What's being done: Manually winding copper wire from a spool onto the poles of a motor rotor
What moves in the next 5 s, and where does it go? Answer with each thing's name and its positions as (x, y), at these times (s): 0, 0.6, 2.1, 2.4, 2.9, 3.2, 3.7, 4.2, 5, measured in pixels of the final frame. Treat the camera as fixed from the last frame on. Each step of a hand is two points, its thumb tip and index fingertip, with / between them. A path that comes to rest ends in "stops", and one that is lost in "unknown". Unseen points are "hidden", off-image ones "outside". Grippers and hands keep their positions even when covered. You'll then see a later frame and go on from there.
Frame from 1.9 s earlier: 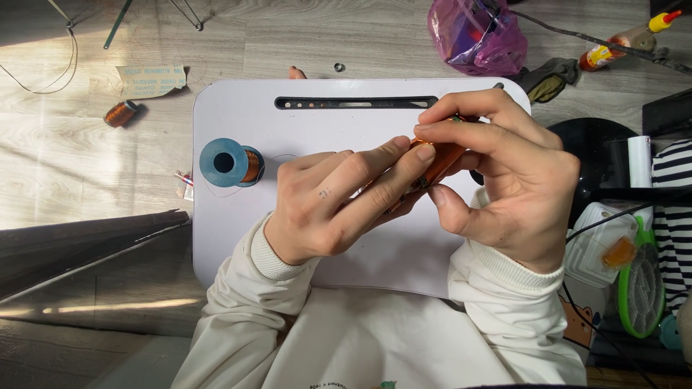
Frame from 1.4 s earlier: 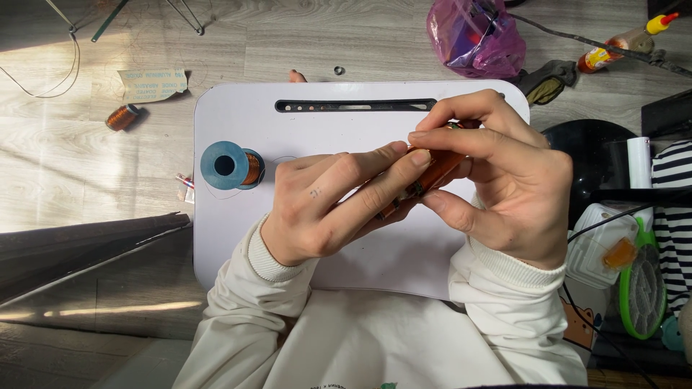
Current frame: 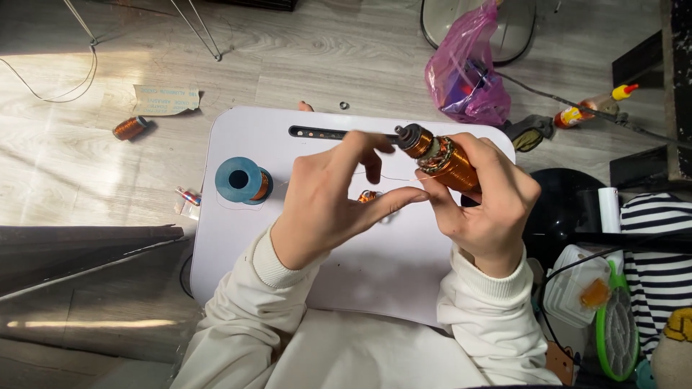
copper-wound cylindrical motor rotor: (446, 163) (412, 190) (505, 217) (535, 215) (570, 216) (588, 218) (575, 215) stops
blue spool of copper wire: (245, 182) (245, 182) (257, 172) (249, 175) (252, 173) (244, 173) (249, 176) (252, 185) (252, 183)
left hand: (424, 197)/(387, 149) (354, 120)/(344, 136) (268, 170)/(241, 149) (256, 166)/(234, 140) (244, 192)/(247, 146) (257, 188)/(233, 142) (253, 187)/(229, 155) (230, 208)/(263, 169) (250, 216)/(267, 159)
right hand: (418, 168)/(448, 134) (396, 205)/(406, 168) (485, 221)/(503, 201) (515, 220)/(529, 200) (553, 221)/(566, 206) (576, 223)/(571, 233) (562, 220)/(567, 212) (559, 225)/(561, 212) (562, 218)/(564, 214)

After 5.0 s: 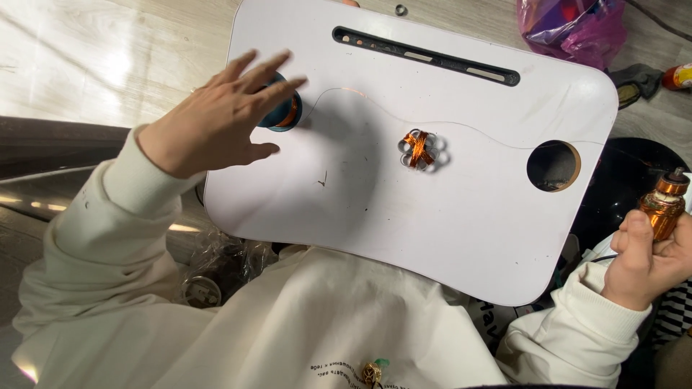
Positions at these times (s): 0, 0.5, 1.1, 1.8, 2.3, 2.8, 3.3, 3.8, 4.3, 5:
copper-wound cylindrical motor rotor: (662, 211) (638, 206) (632, 208) (596, 207) (495, 217) (492, 216) (485, 209) (491, 208) (536, 227) (549, 255)
blue spool of copper wire: (279, 107) (266, 107) (279, 123) stops
left hand: (273, 147)/(302, 78) (271, 113)/(238, 80) (260, 161)/(298, 84) (279, 160)/(308, 97) (500, 244)/(513, 156) (479, 223)/(505, 197) (481, 226)/(501, 193) (440, 201)/(438, 183) (281, 98)/(280, 72) (310, 95)/(320, 84)
right hand: (642, 216)/(647, 211) (614, 212)/(635, 199) (607, 212)/(626, 201) (575, 214)/(588, 197) (477, 222)/(502, 199) (469, 226)/(489, 200) (465, 214)/(490, 193) (468, 211)/(498, 190) (513, 223)/(540, 210) (527, 255)/(551, 237)

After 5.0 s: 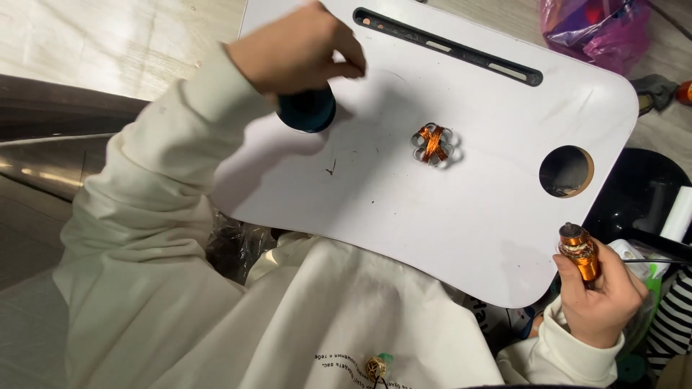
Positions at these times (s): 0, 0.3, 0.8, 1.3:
copper-wound cylindrical motor rotor: (581, 255) (564, 246) (605, 273) (606, 271)
blue spool of copper wire: (307, 107) (307, 107) (312, 97) (303, 84)
left hand: (354, 70)/(366, 60) (273, 119)/(274, 130) (319, 125)/(309, 53) (304, 110)/(292, 44)
right hand: (556, 254)/(585, 237) (541, 248)/(567, 231) (586, 273)/(611, 262) (587, 272)/(611, 261)

